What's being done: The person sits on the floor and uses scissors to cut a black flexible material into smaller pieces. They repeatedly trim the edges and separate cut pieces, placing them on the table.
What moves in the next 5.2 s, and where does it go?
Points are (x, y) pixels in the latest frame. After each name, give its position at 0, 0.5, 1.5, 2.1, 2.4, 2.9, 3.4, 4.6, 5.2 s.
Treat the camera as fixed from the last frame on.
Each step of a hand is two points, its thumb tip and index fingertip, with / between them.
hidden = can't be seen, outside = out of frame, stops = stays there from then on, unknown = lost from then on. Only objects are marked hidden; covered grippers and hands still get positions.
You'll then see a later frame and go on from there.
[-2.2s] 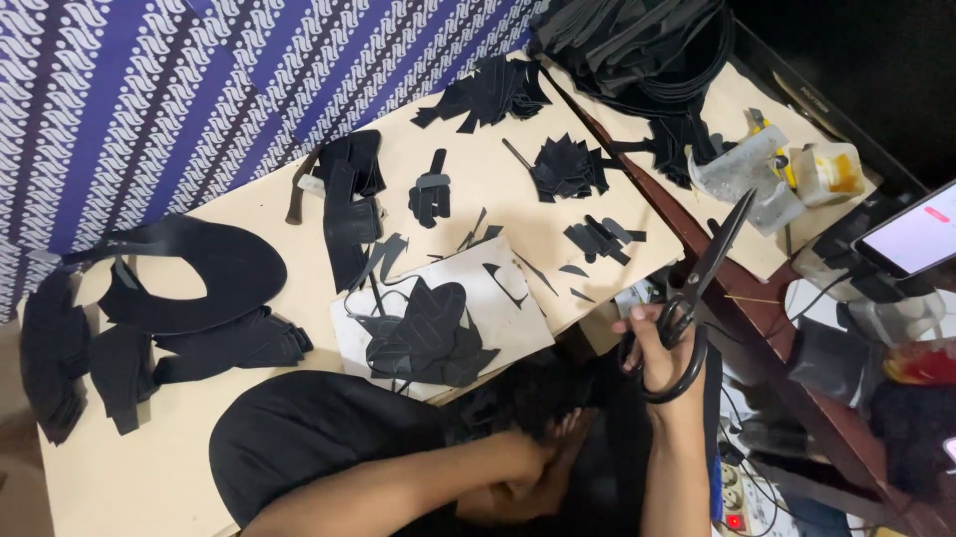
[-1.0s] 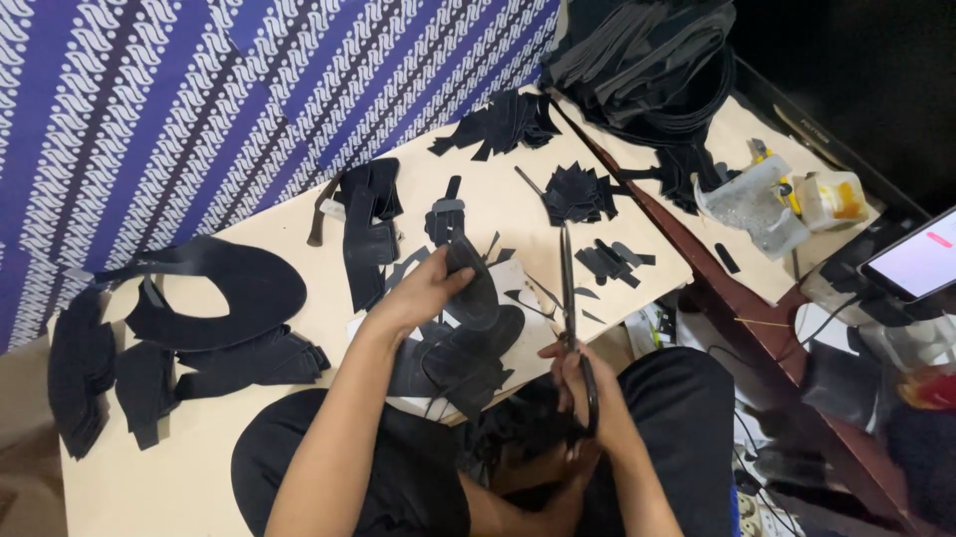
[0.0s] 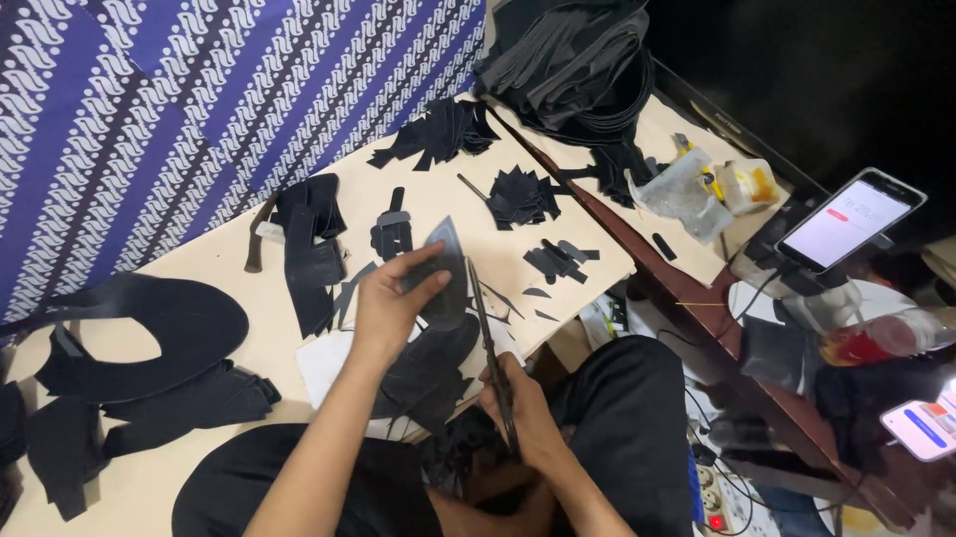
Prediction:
large black scissors: (491, 358) (488, 361) (488, 363) (490, 364) (490, 360) (501, 358) (502, 355) (517, 349) (503, 353)
rounded black material piece: (442, 277) (409, 277) (431, 285) (432, 284) (433, 284) (454, 295) (454, 294) (451, 301) (435, 275)
left hand: (446, 276)/(439, 243) (433, 274)/(427, 239) (457, 288)/(453, 255) (458, 287)/(453, 254) (461, 288)/(454, 252) (477, 300)/(473, 268) (476, 299)/(472, 265) (469, 308)/(451, 243) (476, 283)/(464, 266)
right hand: (478, 382)/(482, 386) (486, 391)/(466, 375) (486, 404)/(476, 395) (477, 389)/(489, 406) (481, 393)/(490, 407) (497, 388)/(495, 399) (488, 376)/(499, 402) (521, 376)/(508, 394) (502, 383)/(488, 404)

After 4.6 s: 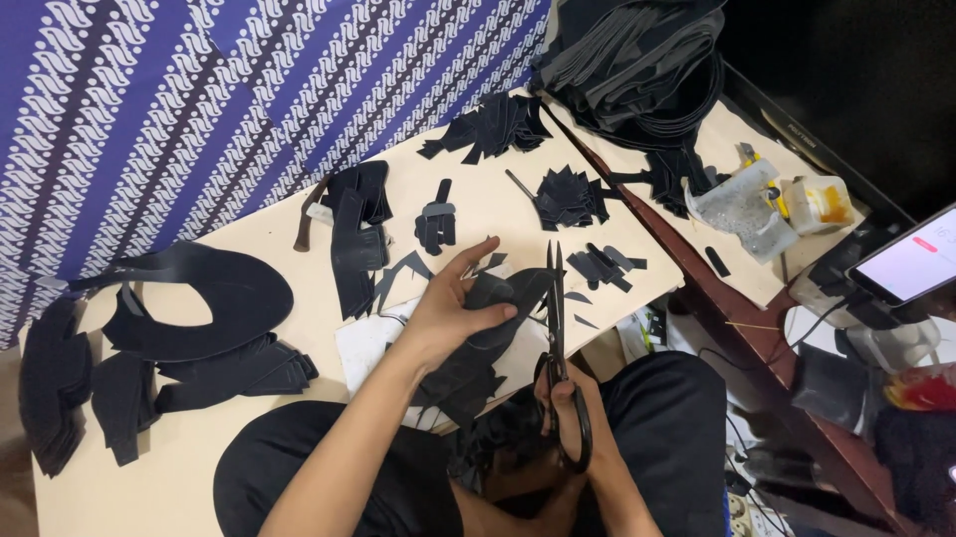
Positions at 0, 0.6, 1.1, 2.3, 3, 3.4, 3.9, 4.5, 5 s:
large black scissors: (557, 355) (541, 357) (544, 353) (535, 361) (532, 361) (526, 368) (524, 368) (520, 369) (532, 363)
rounded black material piece: (505, 303) (492, 276) (491, 276) (488, 246) (498, 249) (513, 239) (519, 240) (514, 244) (537, 263)
left hand: (513, 308)/(500, 241) (524, 284)/(510, 265) (521, 294)/(509, 284) (495, 275)/(454, 269) (511, 293)/(496, 270) (503, 288)/(494, 257) (502, 287)/(496, 253) (498, 281)/(489, 240) (518, 301)/(511, 258)
right hand: (560, 383)/(543, 399) (538, 388)/(520, 406) (550, 389)/(518, 391) (539, 392)/(522, 412) (534, 393)/(513, 408) (526, 395)/(514, 416) (520, 397)/(518, 417) (511, 391)/(519, 417) (530, 389)/(521, 408)

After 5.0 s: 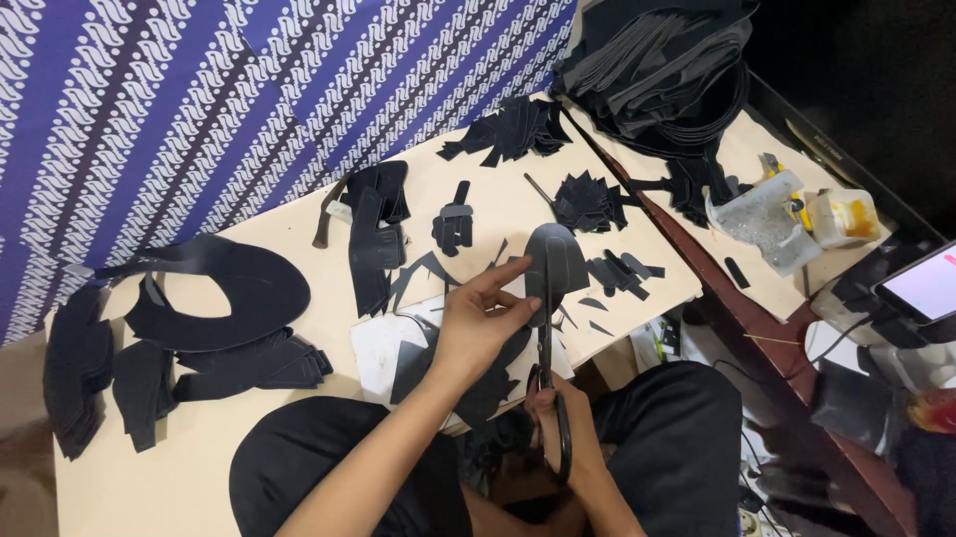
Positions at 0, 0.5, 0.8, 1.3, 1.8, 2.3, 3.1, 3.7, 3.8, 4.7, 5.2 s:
large black scissors: (545, 365) (539, 368) (541, 367) (542, 369) (540, 368) (541, 368) (541, 364) (538, 362) (537, 362) (570, 354) (582, 359)
rounded black material piece: (554, 265) (550, 280) (556, 287) (560, 298) (562, 311) (561, 316) (553, 325) (532, 319) (529, 319) (512, 324) (516, 294)
small black cut-out strip: hidden hidden hidden hidden hidden hidden hidden (503, 278) (502, 277) (445, 242) (448, 239)
left hand: (534, 302)/(528, 260) (528, 293)/(523, 307) (532, 300)/(525, 315) (524, 291)/(524, 307) (531, 301)/(518, 327) (525, 300)/(524, 312) (530, 302)/(524, 308) (518, 286)/(518, 296) (518, 286)/(516, 296) (481, 269)/(452, 264) (513, 296)/(504, 290)
right hand: (542, 391)/(532, 410) (541, 401)/(524, 415) (546, 394)/(523, 411) (549, 396)/(527, 421) (549, 403)/(516, 412) (555, 400)/(522, 420) (558, 393)/(521, 414) (550, 390)/(527, 414) (547, 390)/(529, 416) (576, 366)/(557, 404) (590, 371)/(562, 403)

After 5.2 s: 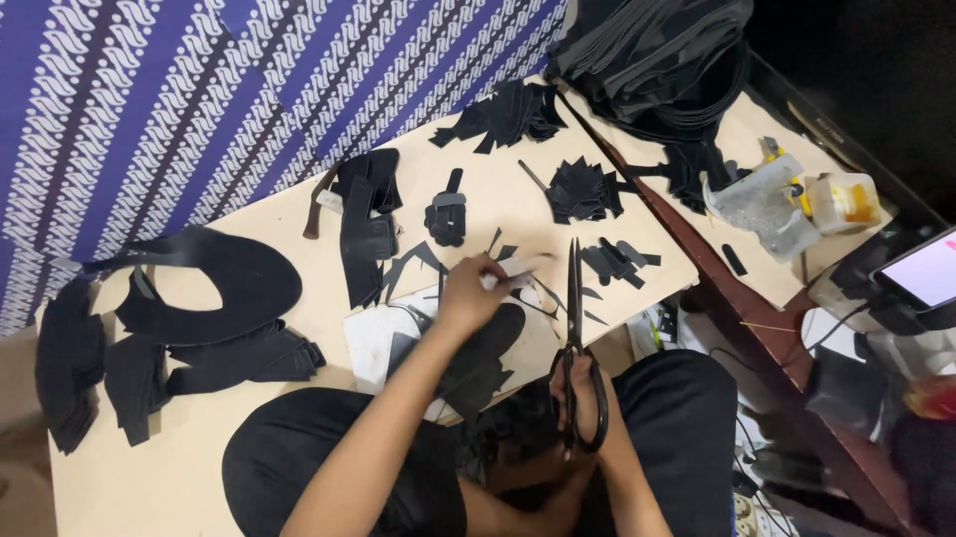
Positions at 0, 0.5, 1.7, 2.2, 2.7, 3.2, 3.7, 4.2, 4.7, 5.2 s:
large black scissors: (575, 346) (518, 364) (532, 358) (533, 358) (535, 358) (550, 345) (545, 350) (547, 352) (543, 356) (539, 358)
rounded black material piece: (508, 280) (473, 222) (509, 255) (511, 250) (512, 256) (537, 278) (530, 306) (516, 298) (498, 278) (489, 270)
left hand: (506, 283)/(498, 276) (477, 244)/(475, 217) (511, 279)/(508, 247) (513, 279)/(510, 245) (515, 281)/(511, 236) (540, 298)/(538, 257) (533, 289)/(503, 314) (525, 291)/(497, 307) (515, 274)/(521, 280) (511, 269)/(516, 273)
right hand: (583, 357)/(555, 390) (512, 378)/(506, 385) (537, 395)/(512, 389) (525, 377)/(525, 399) (519, 376)/(526, 399) (550, 380)/(535, 396) (548, 384)/(521, 395) (564, 385)/(522, 401) (551, 383)/(527, 407) (547, 386)/(533, 416)

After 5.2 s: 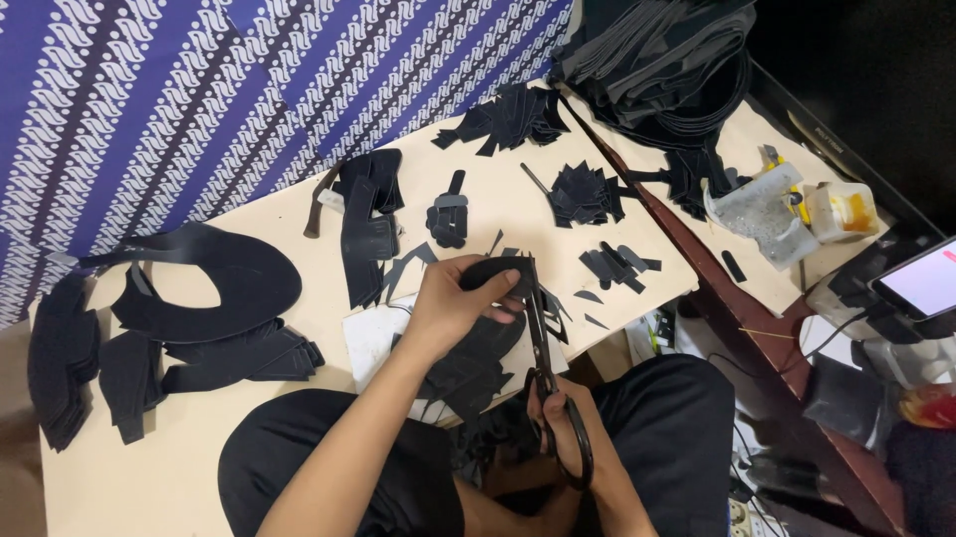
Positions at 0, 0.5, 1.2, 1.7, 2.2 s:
rounded black material piece: (497, 276) (502, 268) (521, 265) (527, 261) (528, 260)
left hand: (516, 275)/(521, 278) (508, 264)/(493, 262) (519, 285)/(512, 259) (517, 281)/(517, 248) (519, 281)/(519, 248)

